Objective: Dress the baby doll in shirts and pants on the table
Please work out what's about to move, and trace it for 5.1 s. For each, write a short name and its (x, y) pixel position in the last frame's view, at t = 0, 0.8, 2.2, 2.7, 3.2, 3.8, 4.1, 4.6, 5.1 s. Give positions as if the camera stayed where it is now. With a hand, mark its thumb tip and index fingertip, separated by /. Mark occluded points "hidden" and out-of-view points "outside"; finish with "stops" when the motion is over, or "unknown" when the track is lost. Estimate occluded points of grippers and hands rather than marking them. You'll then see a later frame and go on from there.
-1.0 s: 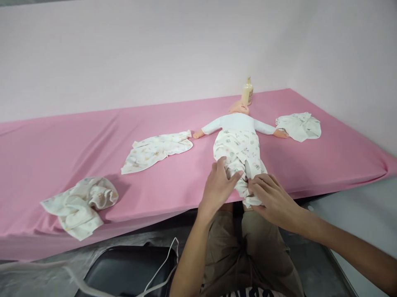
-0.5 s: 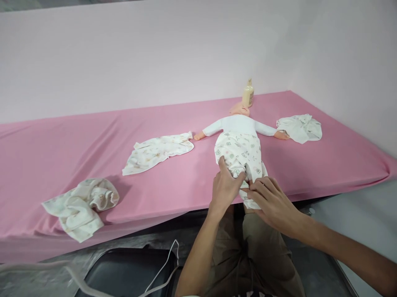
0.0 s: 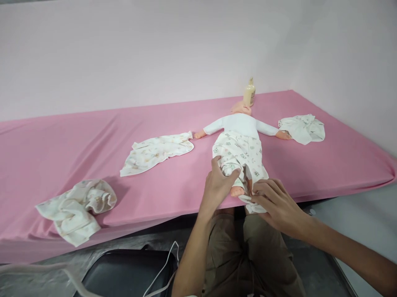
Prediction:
white baby pants with green print: (239, 158) (236, 160) (237, 168) (238, 169) (239, 171) (239, 172) (240, 174) (241, 187) (243, 193)
right hand: (258, 204)/(250, 202) (248, 190)/(249, 192) (257, 142)/(258, 146) unknown

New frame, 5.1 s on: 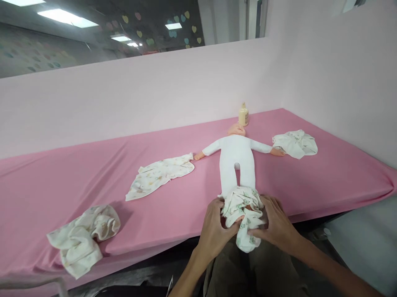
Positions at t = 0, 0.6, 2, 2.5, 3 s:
white baby pants with green print: (243, 212) (260, 242) (319, 181) stops
white long-sleeved baby shirt: (296, 144) (296, 144) hidden (288, 98) (252, 102)
left hand: (240, 219)/(229, 207) (242, 240)/(231, 231) (283, 165)/(282, 162) (259, 139)/(248, 128) (204, 120)/(209, 118)
right hand: (252, 233)/(253, 201) (275, 238)/(275, 231) unknown

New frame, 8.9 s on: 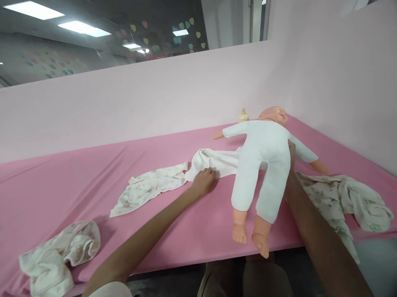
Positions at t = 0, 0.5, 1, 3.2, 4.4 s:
baby doll with white cloth body: hidden (263, 149) (236, 167) (243, 161) (244, 158)
white long-sleeved baby shirt: (218, 163) (217, 164) (201, 165) (201, 165) (189, 174)
left hand: (214, 179)/(215, 177) (205, 181)/(208, 182) (221, 149)/(236, 158) (231, 150)/(235, 158) (187, 153)/(187, 154)

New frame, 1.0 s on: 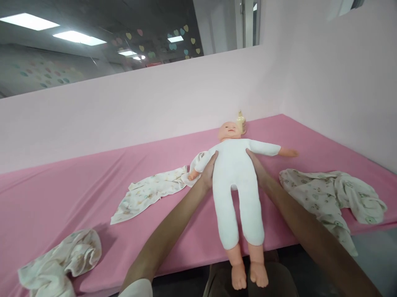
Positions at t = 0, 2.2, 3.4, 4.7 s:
baby doll with white cloth body: (234, 167) (241, 161) (242, 159) (241, 164)
white long-sleeved baby shirt: (201, 163) (201, 163) (189, 176) (215, 163)
left hand: (219, 151)/(234, 159) (229, 152)/(234, 159) (186, 157)/(186, 157) (196, 164)/(196, 157)
right hand: (247, 151)/(242, 152) (249, 152)/(252, 153) (207, 160)/(207, 155) (228, 144)/(227, 144)

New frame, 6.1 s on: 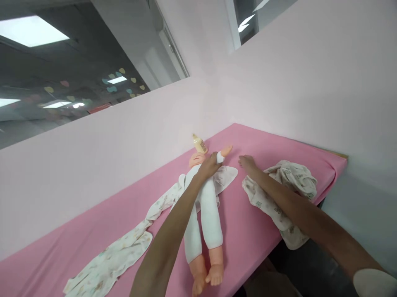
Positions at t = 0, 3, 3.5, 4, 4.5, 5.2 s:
baby doll with white cloth body: (203, 191) (200, 195) (200, 195) (200, 194) (197, 191) (194, 192)
left hand: (223, 163)/(221, 157) (219, 157)/(216, 154) (219, 157)/(217, 154) (223, 157)/(220, 155) (228, 162)/(227, 164) (222, 166)/(221, 163)

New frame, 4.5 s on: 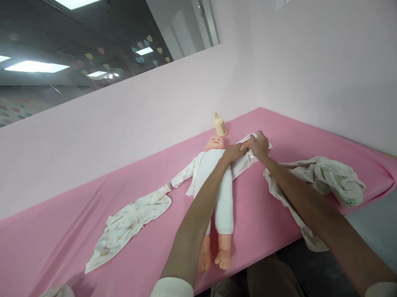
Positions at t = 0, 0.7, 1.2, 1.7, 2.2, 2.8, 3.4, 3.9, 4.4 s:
white long-sleeved baby shirt: (241, 163) (239, 162) (239, 162) (232, 162) (225, 164) (208, 175) stops
left hand: (248, 148)/(245, 150) (241, 150)/(240, 148) (236, 153)/(237, 152) (197, 174)/(192, 168) (191, 180)/(187, 187) (199, 160)/(195, 168) (199, 160)/(193, 165) stops
right hand: (254, 136)/(253, 138) (245, 141)/(248, 144) (236, 149)/(236, 151) (236, 167)/(236, 155) unknown

